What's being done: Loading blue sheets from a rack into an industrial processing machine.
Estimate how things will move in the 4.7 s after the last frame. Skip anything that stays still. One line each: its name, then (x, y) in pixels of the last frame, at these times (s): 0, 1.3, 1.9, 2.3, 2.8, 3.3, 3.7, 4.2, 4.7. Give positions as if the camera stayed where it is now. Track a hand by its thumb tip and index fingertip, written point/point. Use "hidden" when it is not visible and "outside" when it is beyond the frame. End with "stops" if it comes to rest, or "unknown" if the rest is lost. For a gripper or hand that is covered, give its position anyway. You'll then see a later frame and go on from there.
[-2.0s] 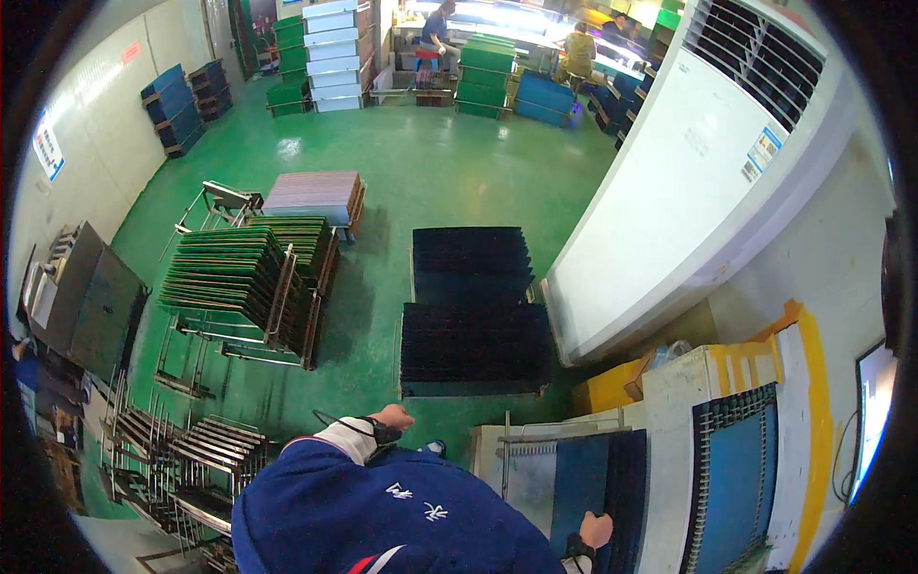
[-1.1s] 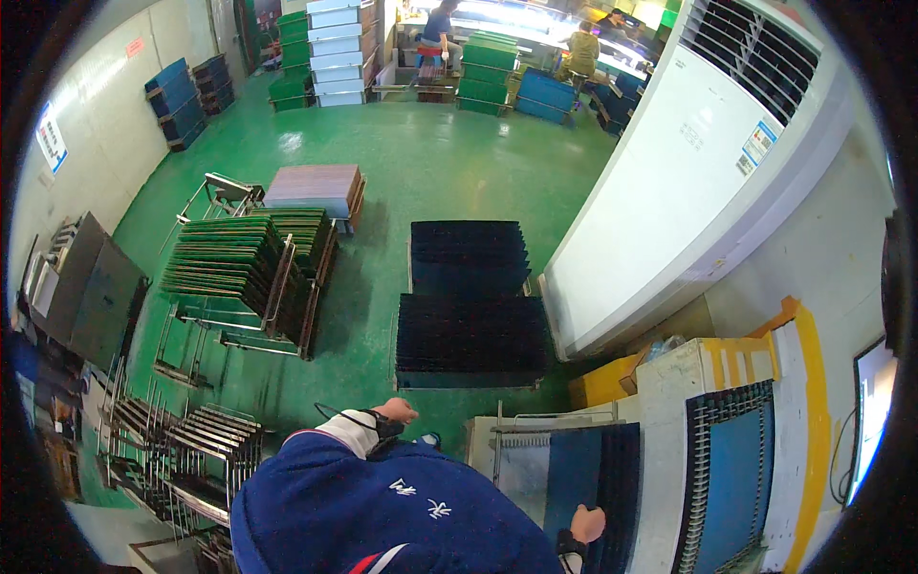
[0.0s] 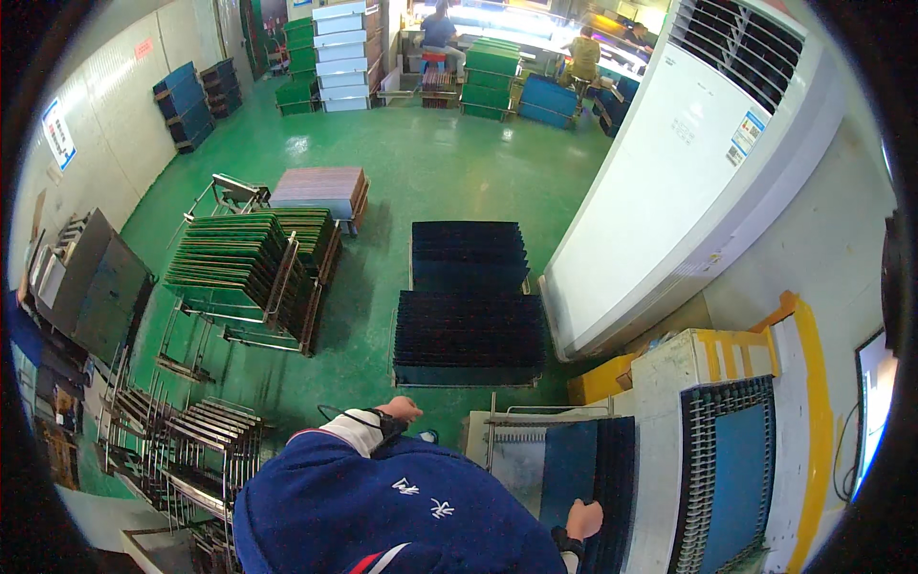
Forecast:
blue rectangular sheet: (568, 481) (568, 481) (568, 481) (568, 481) (568, 481) (568, 481) (568, 481) (566, 484) (592, 497)
right hand: (581, 504)/(591, 507) (581, 504)/(589, 508) (581, 503)/(589, 509) (580, 504)/(589, 509) (581, 504)/(590, 509) (579, 504)/(589, 508) (576, 505)/(588, 507) (577, 504)/(585, 508) (616, 524)/(632, 523)

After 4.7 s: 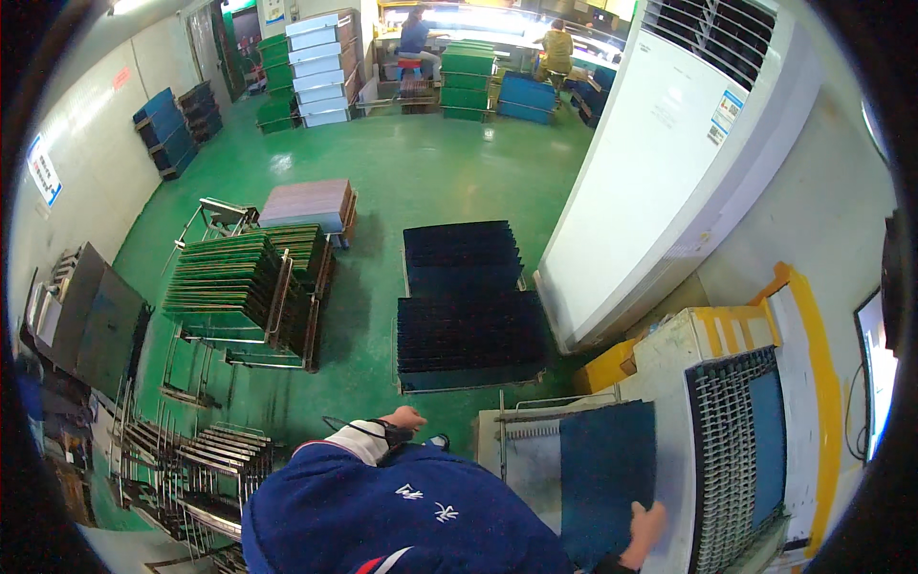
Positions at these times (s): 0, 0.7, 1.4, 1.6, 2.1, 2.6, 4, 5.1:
blue rectangular sheet: (608, 485) (710, 477) (722, 481) (731, 477) (741, 477) (744, 474) (765, 454) (765, 454)
right hand: (635, 509)/(650, 506) (680, 536)/(679, 535) (686, 510)/(676, 508) (693, 508)/(684, 504) (708, 493)/(701, 491) (697, 482)/(714, 477) (605, 502)/(614, 497) (593, 508)/(618, 496)

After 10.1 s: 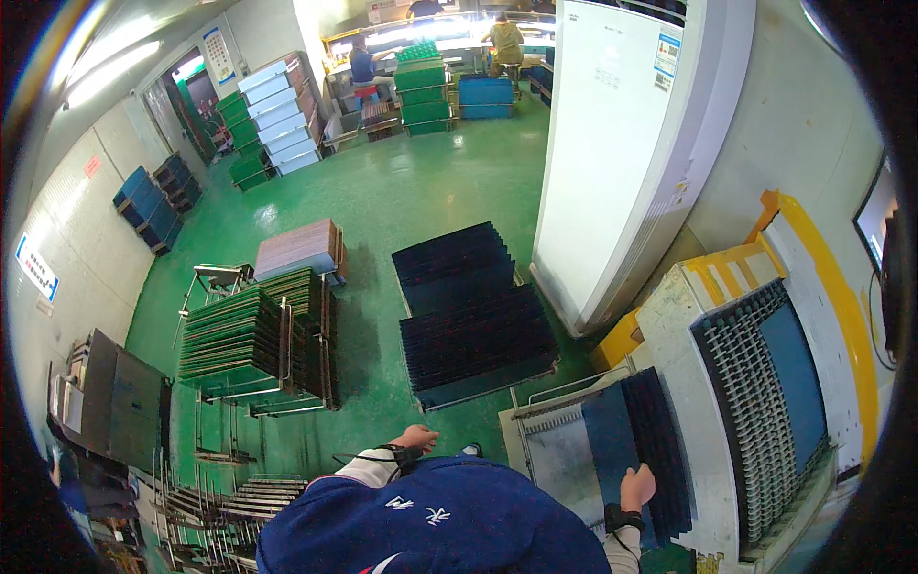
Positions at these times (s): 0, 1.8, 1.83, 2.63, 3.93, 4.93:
blue rectangular sheet: (611, 452) (758, 435) (755, 434) (765, 422) (782, 413) (803, 399)
right hand: (632, 471)/(641, 470) (720, 504)/(733, 496) (713, 503)/(730, 497) (739, 463)/(730, 460) (736, 450)/(738, 447) (741, 439)/(758, 431)

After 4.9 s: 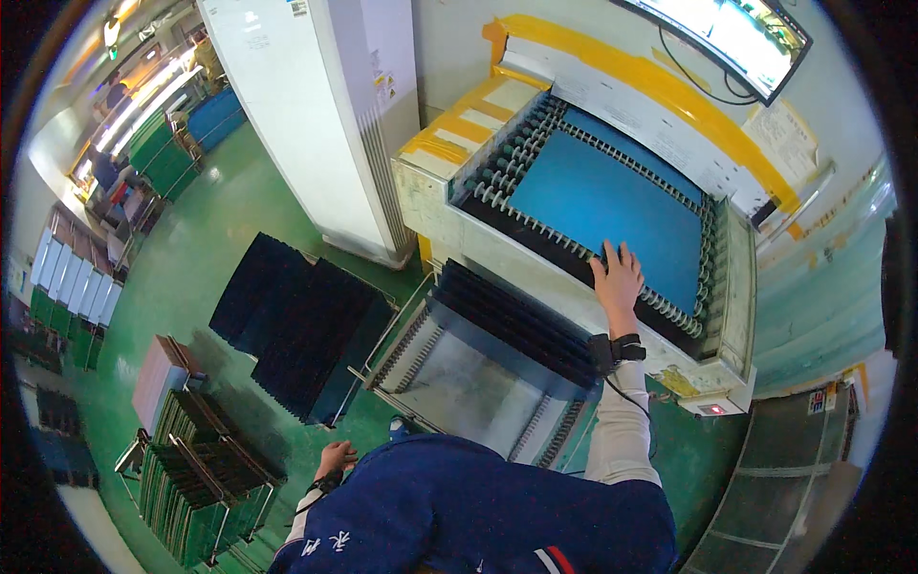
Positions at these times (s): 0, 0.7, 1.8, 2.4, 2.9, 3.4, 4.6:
left hand: (347, 442)/(348, 444) (348, 443)/(350, 445) (367, 486)/(367, 479) (352, 460)/(357, 455) (349, 454)/(352, 445) (347, 449)/(351, 443) (351, 441)/(350, 433)
right hand: (595, 262)/(611, 243) (514, 364)/(517, 349) (522, 360)/(527, 358) stops

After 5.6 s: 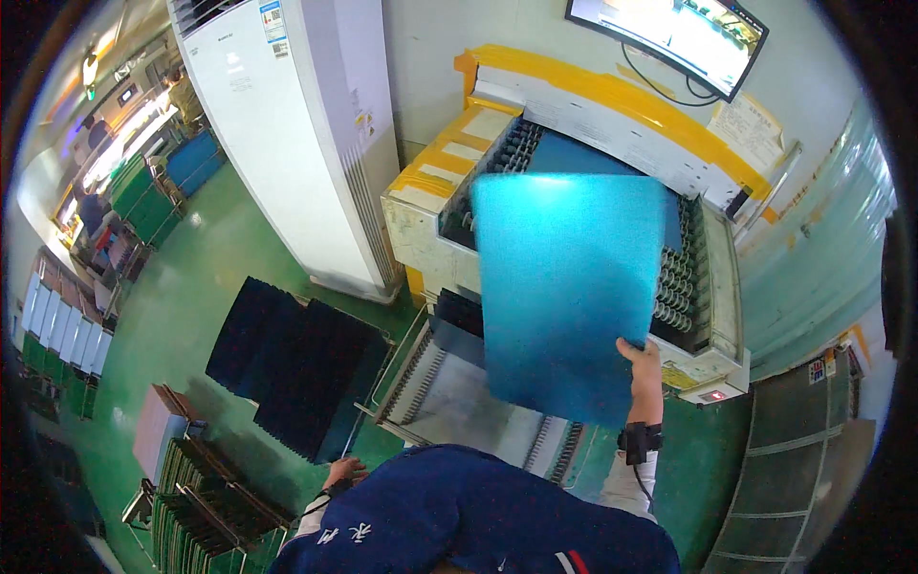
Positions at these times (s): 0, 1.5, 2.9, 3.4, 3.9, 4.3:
blue rectangular sheet: (568, 294) (588, 262) (590, 244) stops
left hand: (357, 465)/(362, 460) (357, 473)/(356, 469) (358, 473)/(358, 469) (358, 472)/(359, 469) (363, 478)/(362, 472) (368, 488)/(370, 478)
right hand: (618, 341)/(619, 335) (575, 307)/(568, 315) (548, 331)/(540, 336) (526, 369)/(530, 365) stops

